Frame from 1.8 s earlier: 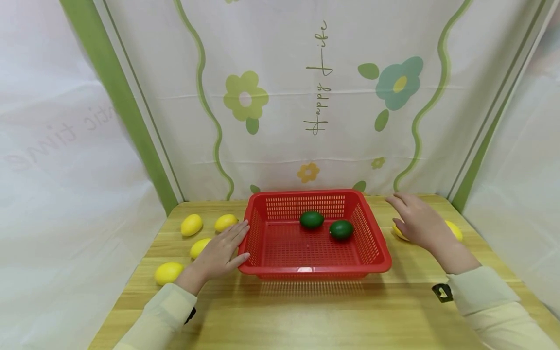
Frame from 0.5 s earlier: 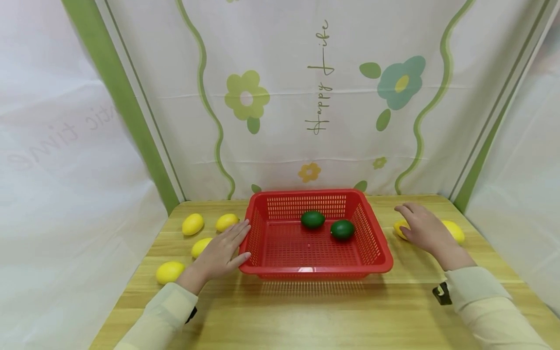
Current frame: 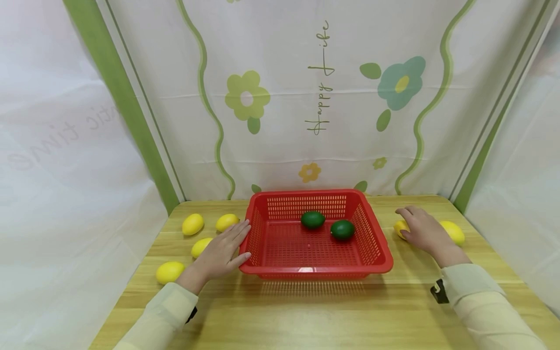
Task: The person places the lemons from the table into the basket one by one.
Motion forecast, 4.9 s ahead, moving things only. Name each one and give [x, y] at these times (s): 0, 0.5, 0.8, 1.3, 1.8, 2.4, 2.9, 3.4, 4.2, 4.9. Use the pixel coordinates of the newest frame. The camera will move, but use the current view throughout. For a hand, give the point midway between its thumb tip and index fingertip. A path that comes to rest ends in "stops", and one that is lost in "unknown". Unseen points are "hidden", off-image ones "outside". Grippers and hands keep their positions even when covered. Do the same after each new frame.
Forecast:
yellow lemon: [404, 229] [404, 229] [404, 229] [404, 229] [404, 229] [404, 229] [405, 229] [404, 226] [404, 220] [404, 214]

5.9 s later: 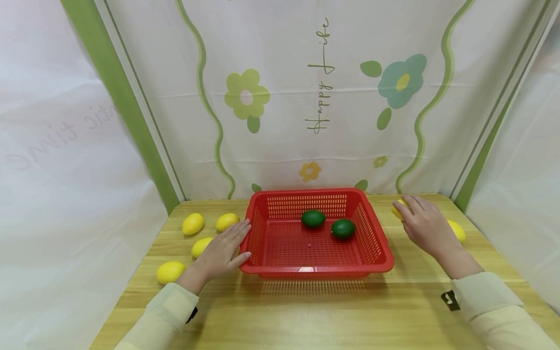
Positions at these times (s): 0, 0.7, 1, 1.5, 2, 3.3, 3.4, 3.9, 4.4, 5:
yellow lemon: [401, 209] [391, 208] [386, 208] [376, 209] [365, 213] [343, 220] [342, 220] [335, 223] [330, 224] [325, 226]
right hand: [403, 210] [391, 209] [386, 209] [374, 212] [363, 215] [340, 221] [340, 223] [334, 225] [327, 228] [323, 229]

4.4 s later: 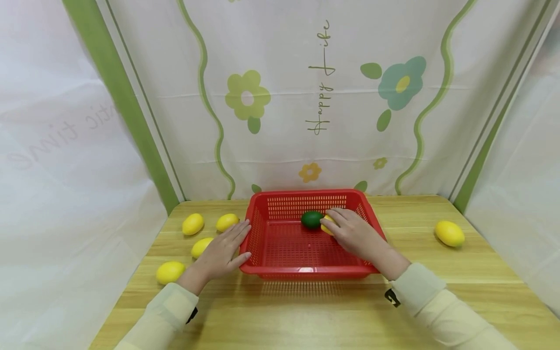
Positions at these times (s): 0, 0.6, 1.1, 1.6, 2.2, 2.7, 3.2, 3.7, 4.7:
yellow lemon: [330, 225] [325, 227] [324, 228] [322, 239] [320, 252] stops

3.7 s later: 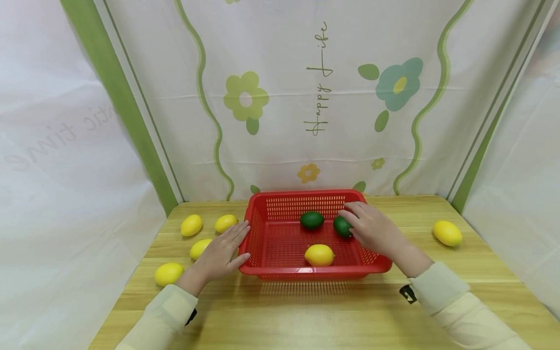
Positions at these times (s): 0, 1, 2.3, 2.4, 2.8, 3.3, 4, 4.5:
right hand: [346, 223] [390, 215] [431, 220] [433, 221] [438, 223] [441, 225] stops

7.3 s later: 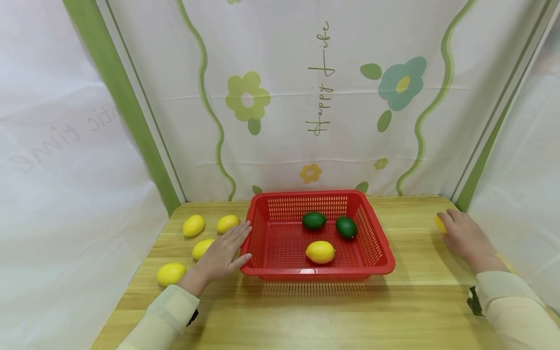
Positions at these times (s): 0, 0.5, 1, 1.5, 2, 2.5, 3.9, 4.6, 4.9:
yellow lemon: [444, 224] [441, 220] [438, 215] [432, 210] [422, 208] [412, 207] [386, 206] [370, 209] [361, 212]
right hand: [448, 226] [445, 223] [441, 219] [435, 213] [426, 211] [415, 209] [389, 212] [372, 216] [364, 218]

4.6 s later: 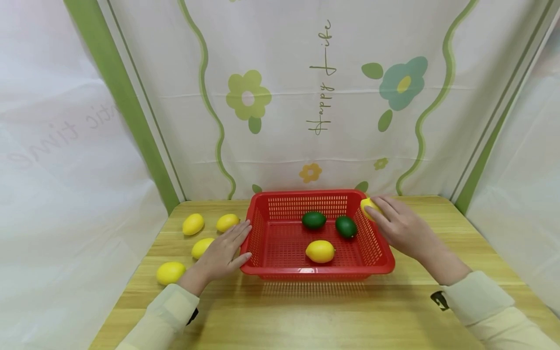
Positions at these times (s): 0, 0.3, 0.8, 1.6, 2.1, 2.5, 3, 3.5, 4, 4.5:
yellow lemon: [370, 209] [361, 212] [351, 215] [339, 220] [336, 222] [334, 223] [335, 225] [335, 225] [326, 236] [326, 236]
right hand: [372, 215] [364, 218] [353, 221] [340, 226] [335, 227] [335, 230] [335, 231] stops

